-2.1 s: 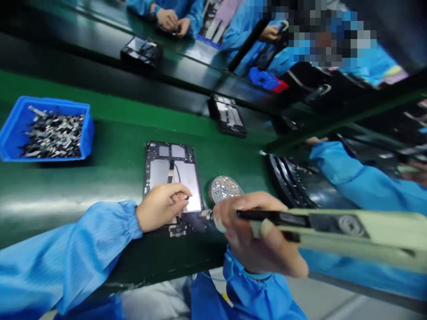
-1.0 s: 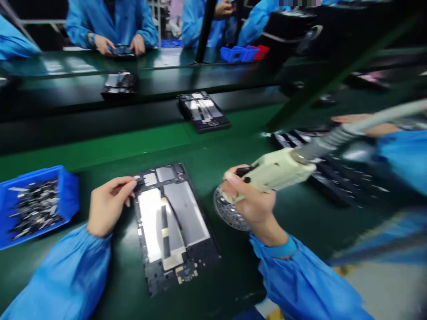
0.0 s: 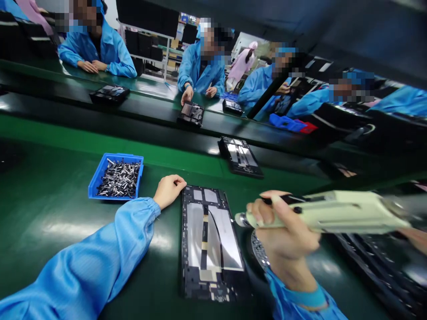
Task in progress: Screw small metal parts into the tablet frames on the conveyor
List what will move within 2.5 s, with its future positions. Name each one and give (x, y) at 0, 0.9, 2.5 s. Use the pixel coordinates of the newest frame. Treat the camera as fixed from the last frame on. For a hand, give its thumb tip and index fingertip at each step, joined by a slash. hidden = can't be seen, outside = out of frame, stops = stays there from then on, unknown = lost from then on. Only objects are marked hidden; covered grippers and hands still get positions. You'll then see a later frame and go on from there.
cream electric screwdriver: (324, 213) (214, 156) (423, 252)
black tablet frame: (212, 240) (212, 240) (199, 223)
left hand: (184, 183)/(184, 186) (185, 186)/(185, 188) (198, 268)/(222, 252)
right hand: (271, 195)/(264, 197) (191, 151)/(198, 164) (365, 220)/(340, 219)

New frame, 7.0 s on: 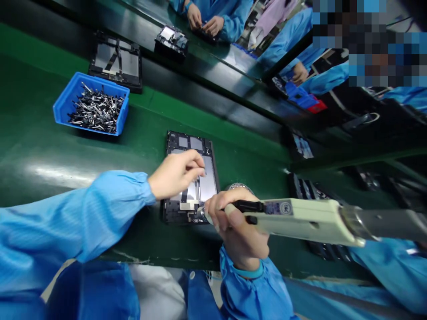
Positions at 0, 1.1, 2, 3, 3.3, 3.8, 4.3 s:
cream electric screwdriver: (290, 219) (323, 189) (318, 189) (218, 84) (204, 89) (199, 94) (322, 152)
small metal bracket: hidden (197, 148) (174, 126) (169, 135) hidden hidden hidden
left hand: (200, 170)/(203, 170) (197, 149)/(188, 146) (171, 127)/(167, 127) (167, 133)/(168, 136) (168, 134)/(170, 137) (167, 134)/(169, 137) (166, 124)/(163, 124)
right hand: (227, 208)/(219, 208) (282, 170)/(274, 183) (283, 170)/(274, 177) (187, 72)/(191, 96) (177, 77)/(183, 100) (173, 87)/(179, 110) (288, 131)/(277, 133)

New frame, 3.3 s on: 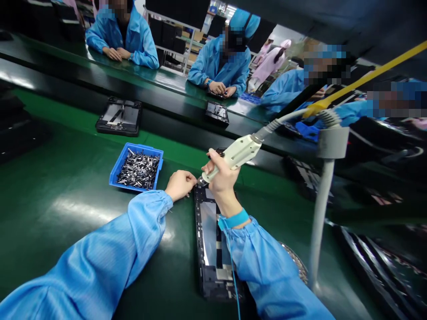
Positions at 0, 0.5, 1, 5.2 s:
cream electric screwdriver: (234, 156) (228, 159) (382, 232) (360, 237)
left hand: (194, 182)/(196, 184) (193, 181)/(195, 184) (194, 174)/(189, 173) unknown
right hand: (210, 147)/(213, 162) (205, 153)/(210, 169) (331, 205)/(318, 201) (337, 217)/(326, 219)

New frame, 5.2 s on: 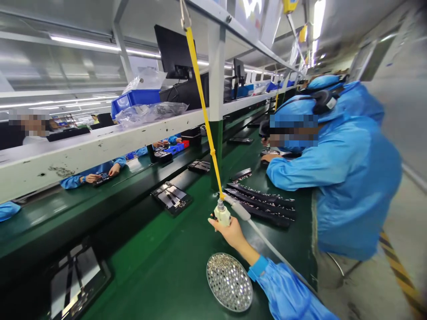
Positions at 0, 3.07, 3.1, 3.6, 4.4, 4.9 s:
cream electric screwdriver: (223, 215) (227, 241) (227, 241) (226, 246) outside outside
right hand: (208, 219)/(211, 217) (213, 246)/(214, 256) (212, 245)/(213, 255) (212, 248)/(219, 263) outside outside

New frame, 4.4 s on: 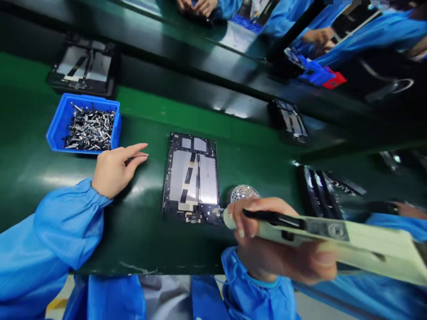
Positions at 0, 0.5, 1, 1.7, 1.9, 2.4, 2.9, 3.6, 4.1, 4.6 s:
cream electric screwdriver: (320, 238) (258, 228) (357, 255) (327, 187) (324, 186) (324, 188) (335, 200) (208, 85) (199, 90) (202, 91)
small metal bracket: hidden (160, 157) (203, 181) (172, 139) (174, 138) (171, 135) (173, 132) hidden hidden hidden
left hand: (145, 156)/(147, 150) (159, 161)/(162, 156) (200, 182)/(204, 187) (170, 141)/(170, 137) (170, 140)/(172, 136) (170, 135)/(167, 134) (171, 131)/(172, 134) (175, 132)/(177, 136) stops
right hand: (339, 254)/(257, 209) (260, 236)/(215, 210) (383, 267)/(276, 208) (329, 180)/(284, 174) (327, 178)/(282, 174) (322, 183)/(282, 176) (366, 207)/(291, 185) (201, 62)/(187, 89) (191, 72)/(180, 96) (194, 70)/(184, 93)

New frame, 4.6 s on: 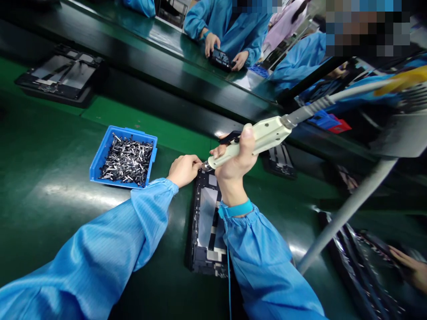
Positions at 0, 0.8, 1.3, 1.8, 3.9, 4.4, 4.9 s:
cream electric screwdriver: (250, 144) (390, 163) (376, 214) (371, 235) (381, 260) (375, 259) (419, 285)
black tablet frame: (211, 222) (211, 222) (219, 221) (199, 129) (170, 104) stops
left hand: (198, 165)/(201, 167) (198, 164)/(198, 167) (222, 237)/(229, 225) (200, 157)/(206, 146) unknown
right hand: (247, 126)/(226, 139) (401, 147)/(303, 148) unknown

